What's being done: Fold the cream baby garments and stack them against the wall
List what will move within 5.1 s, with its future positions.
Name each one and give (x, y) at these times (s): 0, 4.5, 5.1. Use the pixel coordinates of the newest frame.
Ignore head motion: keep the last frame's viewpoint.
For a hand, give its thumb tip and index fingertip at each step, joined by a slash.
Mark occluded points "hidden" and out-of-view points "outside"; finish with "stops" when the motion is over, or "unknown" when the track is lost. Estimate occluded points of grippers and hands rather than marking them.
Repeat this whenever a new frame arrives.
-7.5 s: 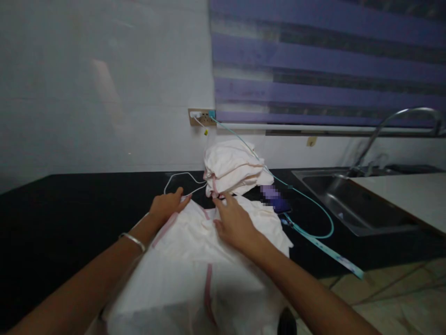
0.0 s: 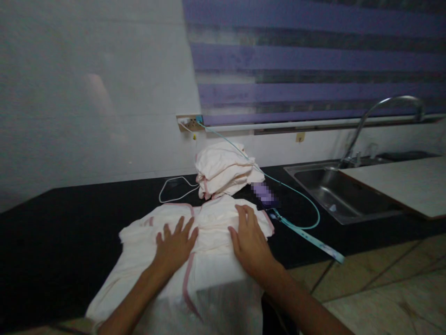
cream baby garment with pink trim: (192, 263) (198, 269) (197, 255)
left hand: (195, 230)/(191, 218) (80, 249)/(106, 230) (139, 212)/(144, 213)
right hand: (234, 229)/(235, 208) (291, 222)/(279, 210) (243, 197)/(245, 182)

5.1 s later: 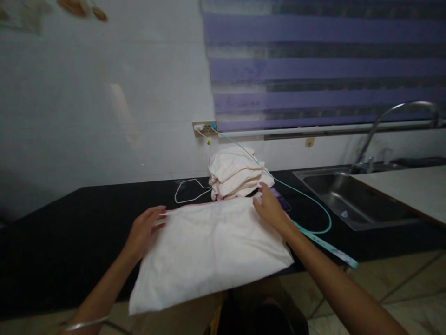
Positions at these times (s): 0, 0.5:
right hand: (255, 199)/(257, 185) (230, 236)/(231, 221)

